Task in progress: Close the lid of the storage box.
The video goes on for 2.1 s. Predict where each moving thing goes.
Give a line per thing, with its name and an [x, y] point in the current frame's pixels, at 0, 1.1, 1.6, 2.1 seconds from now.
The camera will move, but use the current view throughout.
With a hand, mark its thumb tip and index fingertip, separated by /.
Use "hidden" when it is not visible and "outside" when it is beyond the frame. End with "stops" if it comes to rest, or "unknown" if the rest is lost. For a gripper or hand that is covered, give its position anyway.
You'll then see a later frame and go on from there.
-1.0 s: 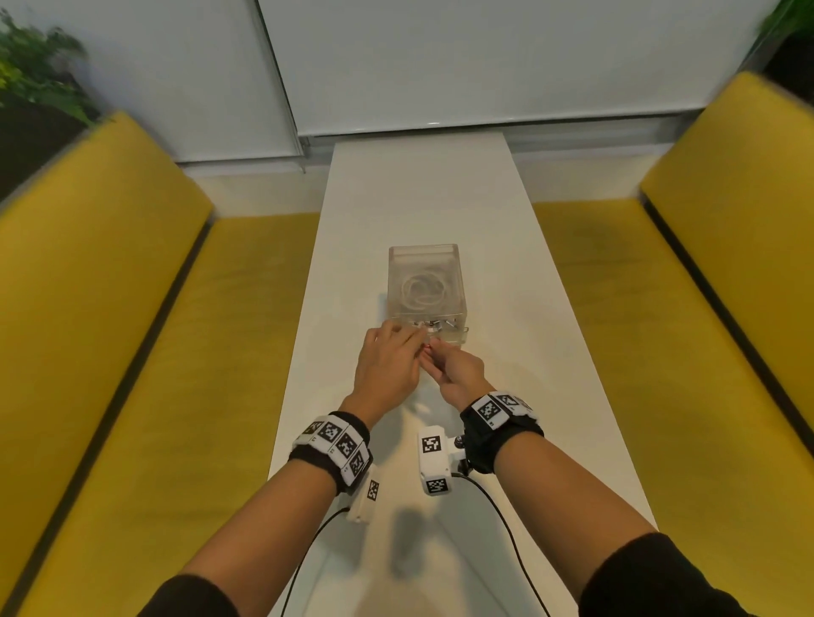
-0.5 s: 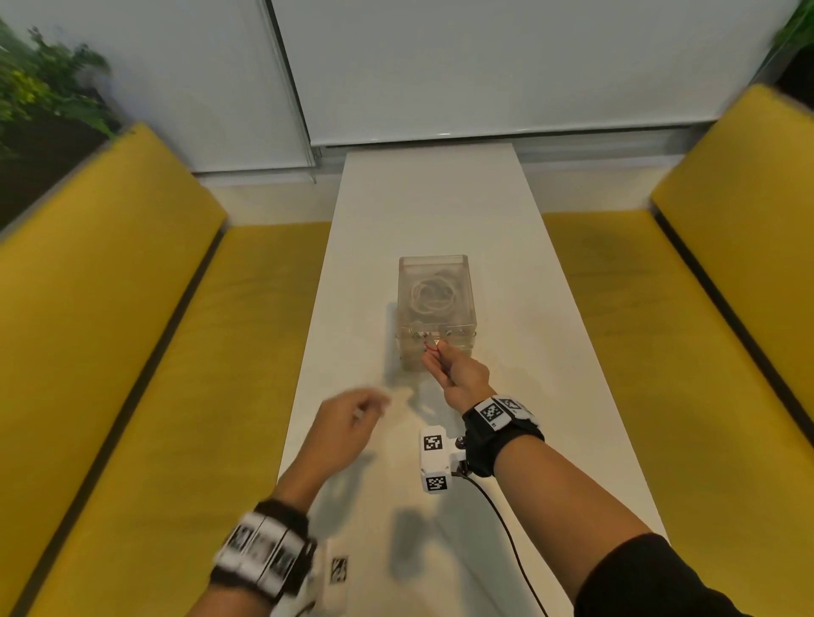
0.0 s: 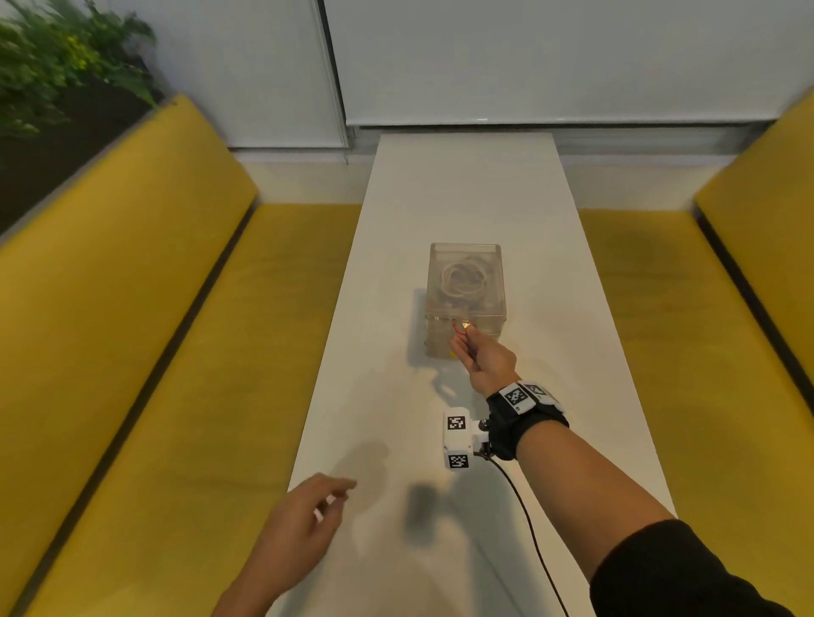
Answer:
left hand: [334, 511]/[353, 498] [461, 341]/[462, 336] [448, 346]/[459, 330] [460, 352]/[468, 330]

